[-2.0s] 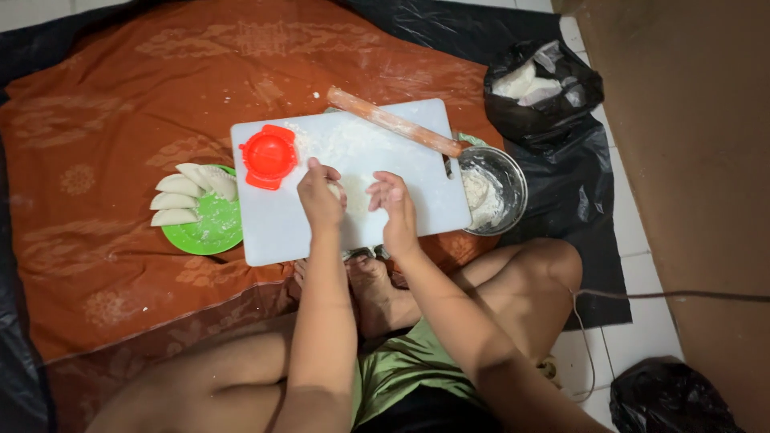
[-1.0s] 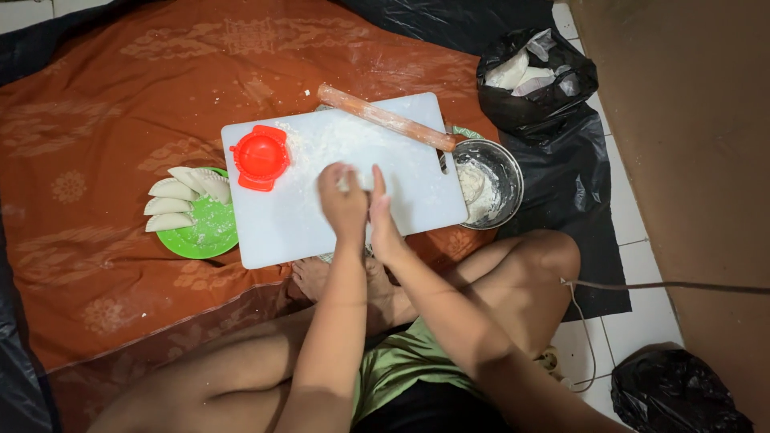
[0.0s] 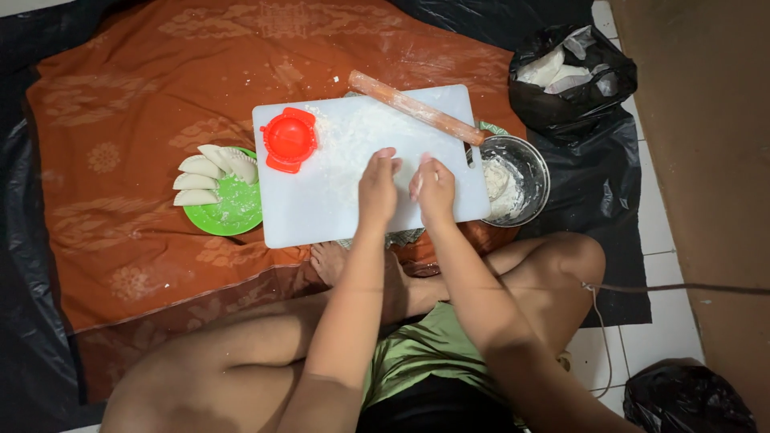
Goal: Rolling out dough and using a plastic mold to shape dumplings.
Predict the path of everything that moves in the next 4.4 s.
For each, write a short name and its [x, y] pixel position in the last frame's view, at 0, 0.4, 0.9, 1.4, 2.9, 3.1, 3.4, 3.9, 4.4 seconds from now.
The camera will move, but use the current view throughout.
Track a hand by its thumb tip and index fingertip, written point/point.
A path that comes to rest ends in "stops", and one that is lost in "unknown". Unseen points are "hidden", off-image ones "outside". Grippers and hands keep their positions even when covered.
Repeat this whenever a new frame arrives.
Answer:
small white dough ball: [420, 183] [378, 185] [426, 184] [414, 162] [420, 141] stops
clear plastic bag of flour: [540, 69] [540, 69] [540, 69] [540, 69] [540, 69] [540, 69] [540, 69] [540, 69] [648, 34]
left hand: [385, 152]/[394, 149] [367, 160]/[381, 175] [389, 147]/[416, 167] [404, 164]/[401, 162] [447, 151]/[443, 149] [447, 151]/[443, 151] [446, 150]/[441, 148] [443, 150]/[439, 151] [421, 153]/[426, 152]
right hand: [429, 160]/[420, 179] [438, 182]/[400, 174] [409, 171]/[416, 172] [420, 151]/[421, 135] [558, 148]/[564, 141] [575, 111]/[578, 99] [556, 121]/[571, 133] [605, 105]/[606, 115] [639, 59]/[638, 61]

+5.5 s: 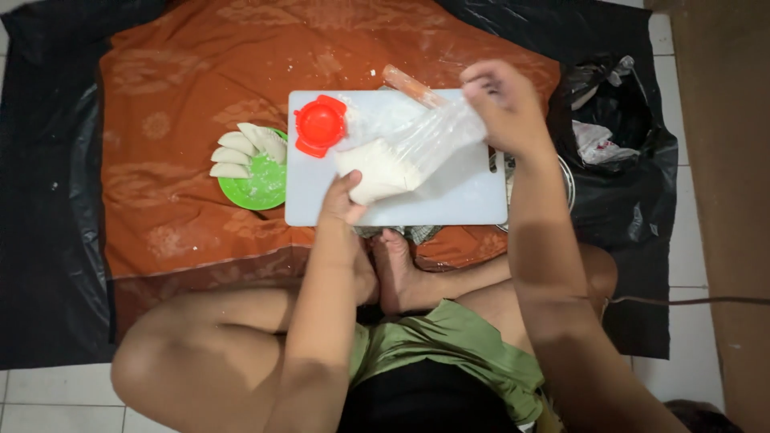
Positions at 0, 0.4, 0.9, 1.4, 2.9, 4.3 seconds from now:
clear plastic bag of flour: [387, 164] [364, 151] [347, 171] [348, 150] [278, 123] [272, 120]
left hand: [357, 178]/[366, 159] [331, 169]/[322, 145] [277, 173]/[332, 156] [301, 166]/[317, 145] [316, 130]/[260, 120] [327, 126]/[259, 120]
right hand: [468, 95]/[466, 79] [407, 157]/[409, 149] [397, 128]/[395, 128] [393, 145]/[390, 136] [439, 169]/[442, 165] [452, 169]/[455, 166]

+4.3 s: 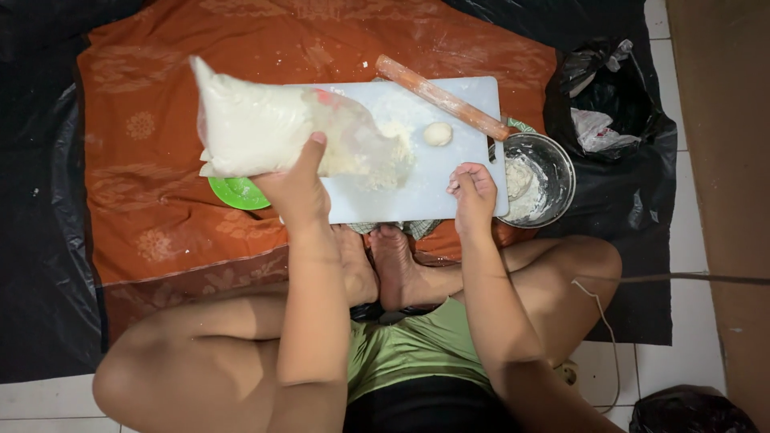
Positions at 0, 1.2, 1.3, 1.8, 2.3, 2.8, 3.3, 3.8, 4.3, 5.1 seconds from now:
clear plastic bag of flour: [267, 129] [315, 140] [324, 137] [330, 128] [331, 102] [279, 133] [259, 140] [255, 150] [307, 137] [429, 140]
left hand: [325, 134]/[253, 130] [374, 143]/[302, 136] [383, 144]/[309, 132] [387, 137]/[319, 121] [385, 106]/[309, 86] [332, 149]/[269, 130] [293, 161]/[252, 123] [281, 165]/[254, 138] [279, 172]/[306, 140] [383, 172]/[404, 151]
right hand: [456, 175]/[459, 172] [475, 169]/[478, 166] [478, 169]/[483, 165] [483, 168]/[488, 165] [442, 178]/[463, 147] [417, 123]/[434, 97] [429, 120]/[460, 83] [450, 120]/[475, 92] [368, 124]/[390, 133] [429, 153]/[460, 114]

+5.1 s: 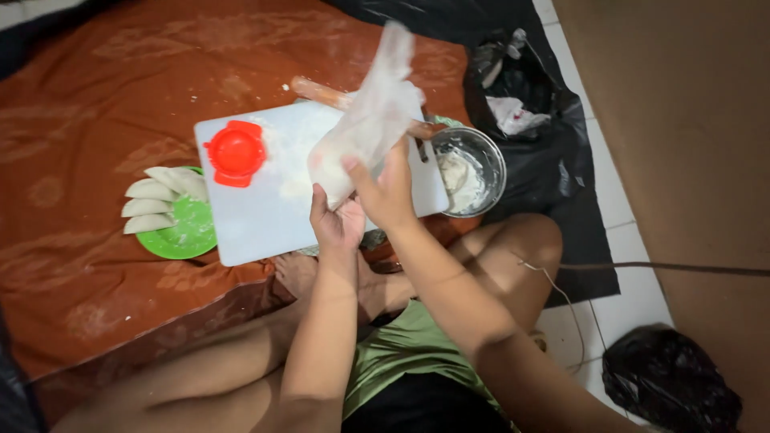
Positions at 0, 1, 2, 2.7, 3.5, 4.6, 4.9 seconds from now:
small white dough ball: [371, 141] [371, 141] [371, 141] [364, 138] [285, 191] [238, 198] [249, 206]
clear plastic bag of flour: [349, 150] [540, 86] [524, 88] [487, 80] stops
left hand: [316, 186]/[335, 162] [353, 161]/[352, 154] [348, 155]/[344, 153] [236, 164]/[234, 167] [257, 171]/[263, 162] [198, 185]/[204, 172] [212, 184]/[222, 181]
right hand: [352, 163]/[376, 121] [573, 54]/[571, 58] [528, 82]/[536, 81] [370, 144]/[363, 130] [306, 185]/[301, 159] [314, 156]/[307, 125] [272, 207]/[259, 174]

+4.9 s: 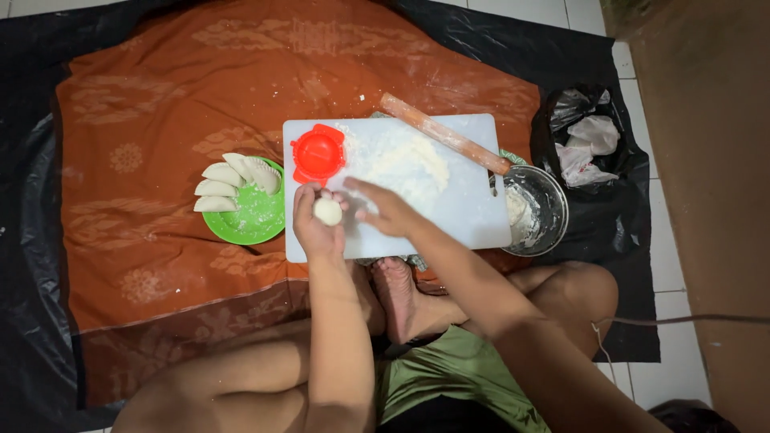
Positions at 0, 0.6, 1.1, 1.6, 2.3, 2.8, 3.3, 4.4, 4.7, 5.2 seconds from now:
small white dough ball: [327, 210] [331, 203] [343, 200] [319, 207] [325, 210] [330, 214] [337, 204] [451, 216] [388, 195] [441, 184]
left hand: [306, 187]/[315, 185] [319, 188]/[320, 186] [340, 186]/[332, 182] [314, 186]/[307, 190] [312, 189]/[317, 193] [313, 183]/[328, 190] [320, 181]/[331, 189] [427, 198]/[427, 185] [396, 187]/[399, 180] [423, 147]/[438, 171]
right hand: [353, 216]/[346, 182] [379, 187]/[375, 156] [407, 195]/[398, 155] [385, 181]/[390, 141] [385, 188]/[392, 154] [391, 208]/[411, 173] [399, 211]/[418, 176] [493, 180]/[469, 206] [475, 208]/[419, 188] [471, 185]/[438, 168]

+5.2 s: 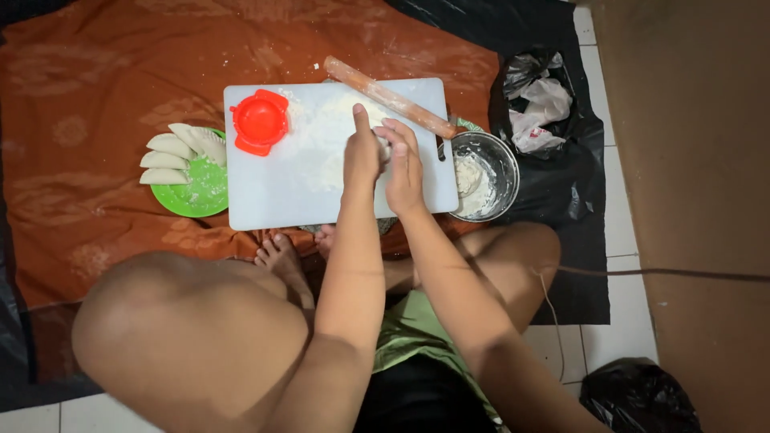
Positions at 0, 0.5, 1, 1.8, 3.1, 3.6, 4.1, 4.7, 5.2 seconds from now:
small white dough ball: [383, 148] [397, 170] [337, 167] [387, 157] [333, 156] [367, 161] [402, 165] [370, 168] [412, 174]
left hand: [360, 109]/[384, 138] [367, 129]/[384, 137] [321, 133]/[345, 166] [380, 135]/[386, 132] [332, 134]/[338, 145] [360, 130]/[367, 139] [388, 131]/[388, 130] [343, 131]/[365, 149] [382, 133]/[384, 134]
right hand: [404, 143]/[375, 129] [412, 136]/[397, 163] [397, 158]/[368, 147] [416, 136]/[391, 148] [387, 147]/[363, 128] [396, 178]/[370, 159] [434, 145]/[406, 159] [394, 177]/[367, 142] [437, 139]/[419, 171]

